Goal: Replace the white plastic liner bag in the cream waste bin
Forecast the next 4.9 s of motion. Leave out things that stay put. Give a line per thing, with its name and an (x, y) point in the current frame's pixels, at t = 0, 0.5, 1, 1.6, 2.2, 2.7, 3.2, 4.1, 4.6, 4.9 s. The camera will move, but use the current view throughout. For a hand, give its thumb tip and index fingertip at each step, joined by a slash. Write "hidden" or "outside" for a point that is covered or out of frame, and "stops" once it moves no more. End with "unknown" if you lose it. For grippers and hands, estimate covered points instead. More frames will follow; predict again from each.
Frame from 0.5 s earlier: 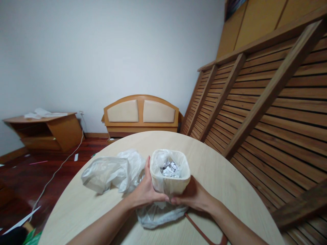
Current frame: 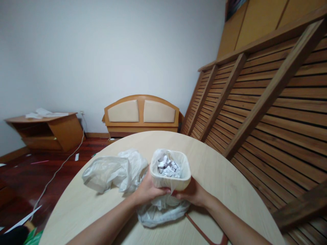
cream waste bin: (171, 173) (171, 176) (172, 173) (172, 170) (170, 164) (173, 163) (172, 167) (182, 171) (181, 169) (181, 168)
white plastic liner bag: (166, 192) (166, 191) (168, 190) (169, 186) (172, 178) (172, 180) (176, 180) (177, 185) (174, 181) (175, 181)
brown bin rim ring: (207, 225) (207, 225) (207, 225) (207, 225) (232, 203) (221, 210) (223, 215) (250, 203) (237, 182) (213, 162)
left hand: (172, 192)/(164, 161) (163, 193)/(146, 149) (173, 191)/(166, 166) (171, 187)/(160, 159) (163, 177)/(153, 154) (174, 169)/(174, 168) (172, 187)/(173, 186) (179, 166)/(186, 161) (174, 167)/(181, 171) (182, 152)/(185, 154)
right hand: (173, 198)/(169, 173) (175, 202)/(173, 165) (174, 199)/(171, 173) (177, 198)/(174, 168) (212, 180)/(214, 183) (202, 187)/(202, 188) (203, 192)/(201, 193) (204, 167)/(201, 168) (201, 157)/(199, 159) (198, 142)/(195, 142)

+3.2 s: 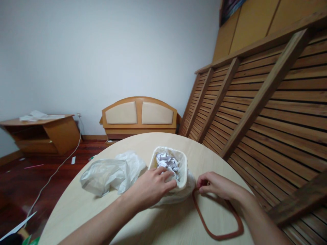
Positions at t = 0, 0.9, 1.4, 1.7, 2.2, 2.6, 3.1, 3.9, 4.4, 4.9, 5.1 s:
cream waste bin: (170, 168) (179, 172) (179, 170) (179, 169) (179, 169) (179, 169) (179, 169) (176, 168) (169, 155) (144, 141) (134, 140)
white plastic liner bag: (174, 181) (174, 185) (172, 182) (173, 183) (173, 183) (173, 183) (173, 183) (172, 183) (169, 170) (148, 150) (140, 148)
brown bin rim ring: (218, 213) (228, 195) (219, 182) (203, 164) (178, 154) (177, 157) (178, 157) (175, 159) (168, 142) (141, 132) (130, 132)
left hand: (170, 188)/(171, 187) (177, 167)/(183, 162) (172, 168)/(179, 173) (180, 153)/(182, 155) (164, 143)/(164, 146) (162, 148)/(162, 150) (163, 149)/(163, 152) (163, 151)/(167, 147) (169, 150)/(171, 149) (146, 136)/(147, 136) (138, 136)/(136, 132)
right hand: (200, 192)/(198, 193) (200, 168)/(197, 169) (197, 158)/(195, 160) (194, 144)/(192, 144) (182, 143)/(178, 140) (181, 147)/(176, 143) (181, 148)/(175, 147) (169, 166)/(171, 145) (174, 151)/(177, 136) (173, 163)/(171, 157) (173, 162)/(171, 159)

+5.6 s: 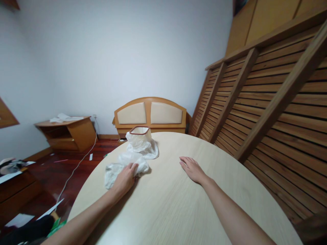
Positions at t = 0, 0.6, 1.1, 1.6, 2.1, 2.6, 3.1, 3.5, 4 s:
crumpled translucent plastic bag: (125, 170) (130, 165) (126, 161) (119, 165) stops
left hand: (135, 174)/(140, 164) (135, 170)/(131, 165) (133, 163)/(134, 159) (166, 169)/(166, 160) (174, 170)/(174, 160) (171, 166)/(172, 159) unknown
right hand: (180, 162)/(179, 159) (180, 162)/(178, 160) (180, 162)/(178, 160) (178, 164)/(178, 161) (175, 167)/(175, 158) (175, 166)/(174, 158) (175, 164)/(174, 157) stops

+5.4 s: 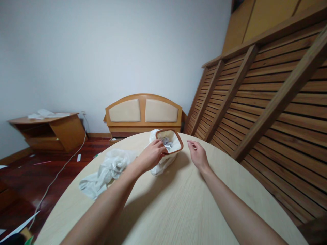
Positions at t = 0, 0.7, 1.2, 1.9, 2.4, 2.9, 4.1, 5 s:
cream waste bin: (168, 147) (179, 166) (178, 169) (176, 171) (170, 165) (168, 169) (171, 176) (171, 176)
white plastic liner bag: (164, 160) (174, 181) (172, 189) (171, 190) (170, 184) (171, 188) (172, 194) (173, 194)
brown bin rim ring: (169, 142) (180, 159) (179, 165) (178, 165) (172, 152) (168, 157) (171, 160) (171, 159)
left hand: (165, 154)/(168, 155) (175, 153)/(175, 149) (163, 149)/(166, 149) (167, 148)/(167, 148) (158, 149)/(157, 148) (171, 158)/(166, 138) (172, 180)/(176, 148) (172, 178)/(176, 154)
right hand: (188, 143)/(185, 142) (185, 143)/(180, 141) (185, 145)/(181, 145) (177, 149)/(173, 147) (172, 169)/(173, 156) (175, 172)/(170, 144) (178, 183)/(172, 143) (180, 185)/(171, 144)

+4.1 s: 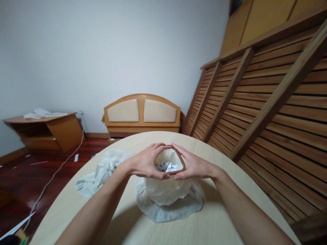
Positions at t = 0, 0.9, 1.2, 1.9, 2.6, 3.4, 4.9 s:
brown bin rim ring: (168, 160) (170, 160) (171, 161) (176, 163) (171, 161) (171, 161) (198, 144)
left hand: (168, 179)/(173, 147) (168, 177)/(172, 154) (171, 178)/(174, 153) (174, 171)/(173, 144) (159, 146)/(163, 144) (157, 144)/(162, 142) (153, 150)/(160, 148)
right hand: (174, 182)/(169, 143) (175, 185)/(168, 144) (176, 177)/(167, 144) (177, 176)/(170, 144) (176, 179)/(169, 143) (175, 181)/(171, 137) (203, 144)/(203, 146)

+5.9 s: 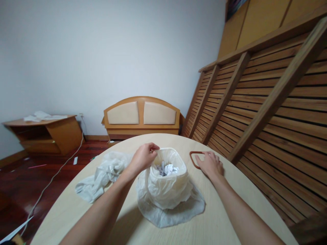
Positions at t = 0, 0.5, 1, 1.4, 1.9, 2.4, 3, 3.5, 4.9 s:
cream waste bin: (168, 177) (168, 177) (168, 177) (170, 176) (168, 171) (164, 170) stops
white plastic liner bag: (170, 195) (170, 195) (170, 195) (172, 192) (170, 186) (170, 183) (166, 186) (168, 183) (168, 178)
left hand: (153, 152)/(159, 150) (154, 152)/(159, 150) (154, 152)/(160, 150) (155, 148)/(158, 146) (144, 164)/(145, 164) (143, 201)/(148, 198) (147, 203)/(150, 199) (145, 191)/(149, 193) (149, 182)/(155, 167)
right hand: (197, 156)/(202, 154) (195, 163)/(193, 155) (194, 155)/(193, 150) (176, 153)/(171, 145) (174, 152)/(171, 145) (174, 148)/(170, 149) (162, 173)/(159, 173) (166, 166)/(159, 166) (162, 165)/(159, 166)

